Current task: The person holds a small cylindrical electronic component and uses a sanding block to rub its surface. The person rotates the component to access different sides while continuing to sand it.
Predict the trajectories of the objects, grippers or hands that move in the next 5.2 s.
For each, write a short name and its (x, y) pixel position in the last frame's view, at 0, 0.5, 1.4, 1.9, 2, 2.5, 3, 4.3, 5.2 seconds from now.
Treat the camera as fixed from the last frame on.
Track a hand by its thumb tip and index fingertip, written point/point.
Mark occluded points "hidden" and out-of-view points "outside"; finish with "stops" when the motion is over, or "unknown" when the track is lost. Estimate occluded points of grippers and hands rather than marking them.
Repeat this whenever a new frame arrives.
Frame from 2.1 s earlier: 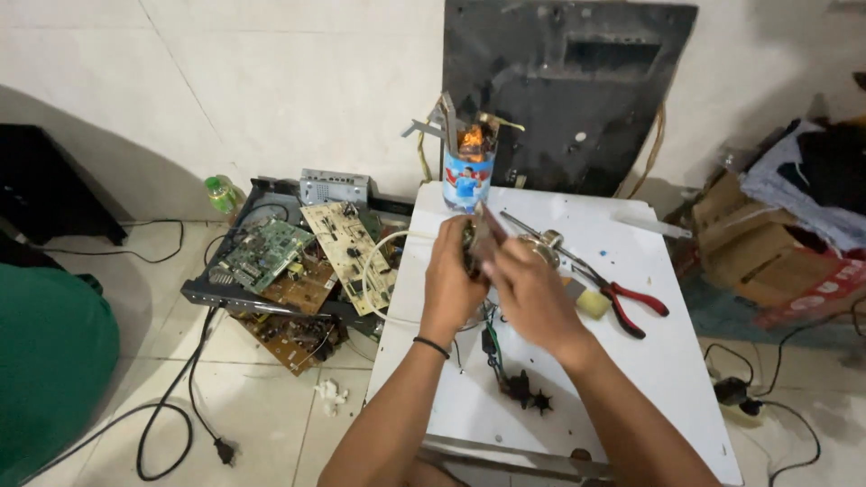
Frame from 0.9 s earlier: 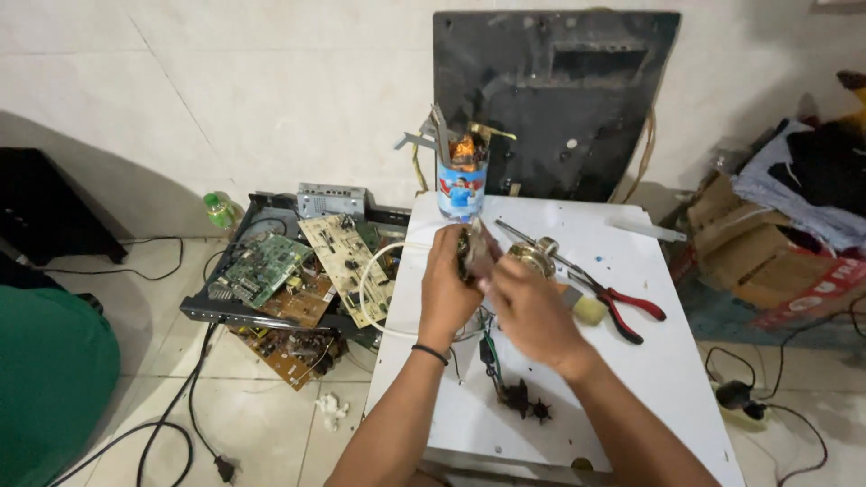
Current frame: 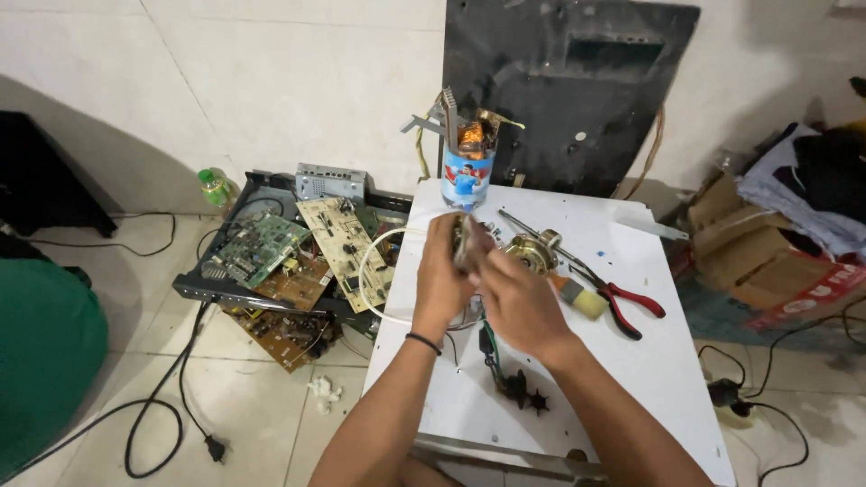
round brass-colored motor housing: (460, 243) (461, 241) (477, 245) (478, 247) (477, 248) (459, 236) (467, 246) (477, 254) (486, 250)
reddish-brown folded sandpaper: (474, 245) (475, 243) (525, 239) (507, 230) (505, 231) (487, 239) (490, 234) (495, 230) (545, 227)
left hand: (476, 268)/(470, 217) (478, 268)/(467, 211) (495, 272)/(487, 210) (506, 281)/(475, 216) (509, 279)/(481, 220) (496, 263)/(457, 208) (499, 275)/(472, 214) (507, 285)/(482, 222) (519, 284)/(501, 214)
right hand: (476, 278)/(472, 276) (479, 279)/(476, 269) (533, 235)/(519, 228) (506, 252)/(493, 260) (506, 255)/(494, 239) (492, 273)/(484, 267) (486, 257)/(498, 279) (499, 244)/(490, 268) (553, 223)/(544, 215)

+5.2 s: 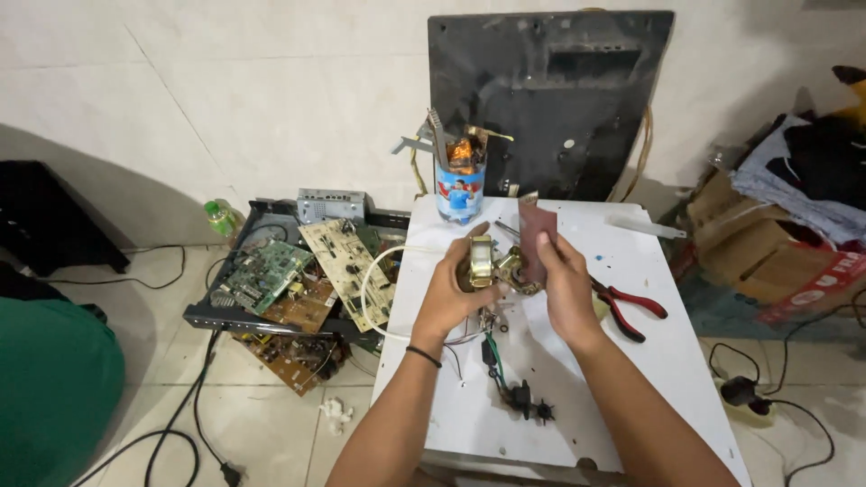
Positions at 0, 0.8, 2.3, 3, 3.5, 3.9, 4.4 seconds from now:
round brass-colored motor housing: (478, 262) (455, 260) (469, 257) (437, 250) (457, 258) (447, 249) (457, 259)
reddish-brown folded sandpaper: (536, 235) (465, 246) (503, 243) (457, 259) (468, 245) (466, 247) (481, 242)
left hand: (512, 294)/(491, 227) (435, 227)/(454, 222) (431, 242)/(454, 228) (417, 237)/(441, 212) (477, 252)/(467, 226) (434, 238)/(452, 226) (447, 225)/(448, 230)
right hand: (542, 232)/(534, 224) (471, 275)/(464, 252) (501, 255)/(505, 256) (463, 299)/(443, 280) (486, 286)/(462, 258) (476, 291)/(446, 269) (495, 282)/(475, 252)

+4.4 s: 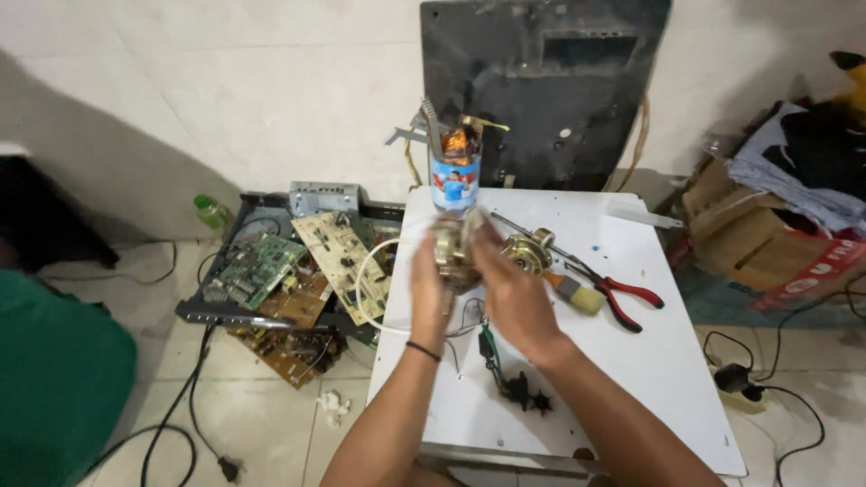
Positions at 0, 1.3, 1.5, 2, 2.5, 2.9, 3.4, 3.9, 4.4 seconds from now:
reddish-brown folded sandpaper: (478, 235) (517, 244) (519, 245) (535, 236) (510, 237) (476, 233) (488, 227) (485, 237) (476, 241)
left hand: (443, 218)/(444, 223) (429, 227)/(471, 213) (430, 228)/(468, 217) (433, 230)/(460, 232) (435, 229)/(468, 213) (443, 234)/(461, 216) (453, 239)/(468, 215) (447, 241)/(465, 216) (440, 237)/(459, 210)
right hand: (492, 276)/(472, 245) (530, 244)/(517, 232) (532, 244)/(518, 233) (545, 238)/(533, 227) (503, 249)/(500, 248) (474, 265)/(466, 229) (483, 256)/(477, 229) (477, 269)/(476, 257) (470, 284)/(471, 299)

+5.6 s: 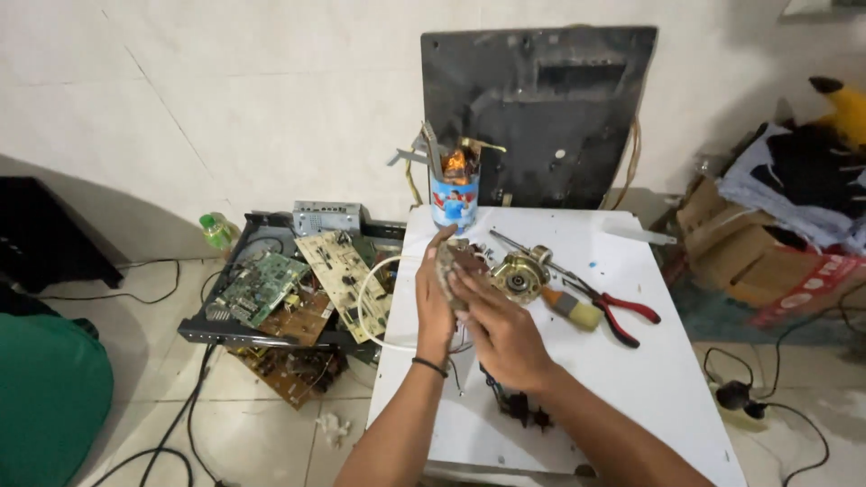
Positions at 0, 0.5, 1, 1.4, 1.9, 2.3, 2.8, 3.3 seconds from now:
round brass-colored motor housing: (449, 268) (452, 266) (455, 272) (455, 273) (454, 272) (478, 275) stops
reddish-brown folded sandpaper: (461, 268) (465, 265) (471, 262) (468, 270) (469, 267) (519, 258) stops
left hand: (428, 252)/(454, 227) (435, 252)/(456, 228) (431, 252)/(448, 228) (437, 250)/(458, 224) (443, 249)/(468, 225) (448, 242)/(480, 238) (442, 249)/(472, 248) (446, 248)/(473, 258)
right hand: (460, 309)/(449, 283) (465, 304)/(459, 298) (474, 292)/(476, 305) (459, 306)/(463, 313) (464, 307)/(455, 280) (530, 247)/(524, 243) (532, 249)/(524, 244) (530, 249)/(515, 259)

